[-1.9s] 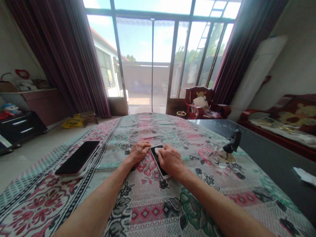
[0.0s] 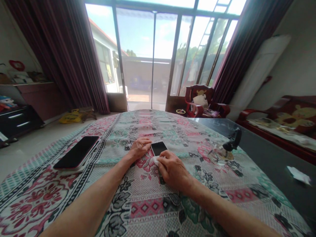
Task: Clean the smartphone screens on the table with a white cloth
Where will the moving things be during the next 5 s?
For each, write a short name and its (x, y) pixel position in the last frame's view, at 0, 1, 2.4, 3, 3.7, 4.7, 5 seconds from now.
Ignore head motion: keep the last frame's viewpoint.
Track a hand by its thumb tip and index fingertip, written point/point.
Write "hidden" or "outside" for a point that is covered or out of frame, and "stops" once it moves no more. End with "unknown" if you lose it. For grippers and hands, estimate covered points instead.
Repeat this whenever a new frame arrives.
small white wiping cloth: (155, 161) (166, 153) (169, 157) (170, 164) (170, 164) (159, 171) (167, 164)
right hand: (159, 162)/(157, 165) (169, 154)/(165, 154) (173, 160)/(167, 157) (174, 168)/(169, 166) (174, 169)/(168, 167) (163, 177)/(158, 176) (171, 168)/(166, 168)

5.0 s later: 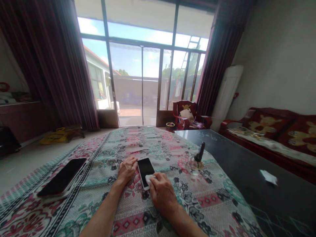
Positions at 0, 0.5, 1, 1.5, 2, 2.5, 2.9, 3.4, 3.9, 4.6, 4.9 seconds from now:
small white wiping cloth: (149, 178) (142, 181) (144, 179) (147, 166) (142, 167) (146, 165) (142, 167) (142, 166) (145, 163) (143, 161) (139, 162)
right hand: (152, 182)/(148, 183) (145, 186)/(142, 186) (148, 182)/(144, 182) (149, 168)/(146, 169) (144, 170)/(142, 173) (148, 166)/(145, 168) (143, 168)/(141, 170) (145, 168)/(142, 169) (148, 165)/(146, 166) (145, 163)/(144, 164) (141, 164)/(140, 165)

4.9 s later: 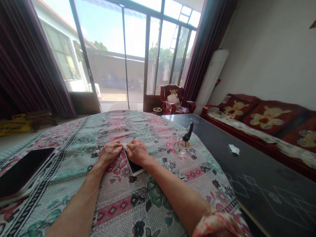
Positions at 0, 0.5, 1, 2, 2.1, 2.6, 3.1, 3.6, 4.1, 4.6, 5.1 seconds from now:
small white wiping cloth: (125, 147) (133, 141) (130, 146) (130, 146) (134, 143) (130, 147) (132, 143) (133, 142) (127, 146) (130, 144) (134, 143)
left hand: (121, 147)/(123, 146) (122, 147)/(124, 146) (122, 147)/(124, 145) (122, 147)/(124, 145) (123, 147)/(124, 145) (122, 147)/(124, 145) (123, 146)/(125, 145) (123, 146)/(124, 147) (123, 147)/(125, 145) (124, 148)/(125, 145) (144, 167)/(131, 148)
right hand: (128, 148)/(127, 149) (135, 143)/(134, 141) (132, 146)/(130, 147) (130, 146)/(131, 146) (134, 143)/(136, 144) (132, 149)/(132, 150) (134, 145)/(132, 145) (137, 144)/(133, 143) (130, 149)/(127, 149) (133, 146)/(131, 145) (136, 145)/(135, 143)

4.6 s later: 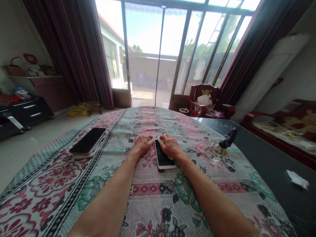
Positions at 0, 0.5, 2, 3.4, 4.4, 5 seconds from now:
white smartphone: (164, 154) (166, 157) (152, 146) (155, 145) (152, 146) (155, 144)
small white wiping cloth: (159, 138) (162, 138) (161, 138) (167, 135) (151, 142) (149, 145)
left hand: (153, 141)/(154, 138) (172, 163)/(161, 142) (148, 155)/(147, 142) (147, 154)/(146, 142) (147, 155)/(147, 141) (146, 157)/(146, 141)
right hand: (162, 141)/(160, 139) (165, 141)/(163, 139) (161, 140)/(158, 140) (168, 135)/(165, 133) (154, 145)/(150, 144) (153, 148)/(148, 147)

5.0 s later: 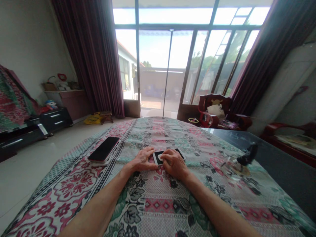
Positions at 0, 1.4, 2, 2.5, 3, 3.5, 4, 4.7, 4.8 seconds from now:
small white wiping cloth: (161, 157) (171, 151) (161, 154) (168, 152) (167, 151) (159, 159) stops
right hand: (165, 160)/(160, 159) (172, 152)/(169, 150) (162, 157)/(158, 155) (169, 154)/(166, 151) (167, 153)/(164, 150) (162, 161)/(156, 159) (162, 163)/(155, 161) (162, 164)/(154, 161) (163, 164)/(156, 162)

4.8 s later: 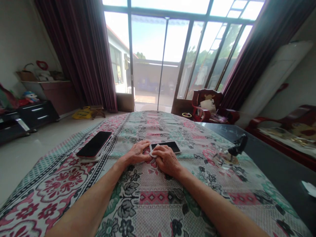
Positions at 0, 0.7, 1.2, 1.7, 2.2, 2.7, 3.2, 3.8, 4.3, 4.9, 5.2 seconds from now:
small white wiping cloth: (153, 154) (157, 154) (171, 152) (175, 149) (168, 150) (171, 145) (164, 145) (172, 143) (159, 144) (170, 142) (162, 143)
right hand: (157, 156)/(151, 156) (158, 157)/(156, 157) (173, 155)/(169, 154) (175, 151)/(172, 149) (168, 153)/(165, 151) (170, 149)/(169, 145) (169, 152)/(163, 148) (175, 148)/(171, 142) (161, 148)/(157, 144) (172, 145)/(168, 141) (165, 149)/(161, 143)

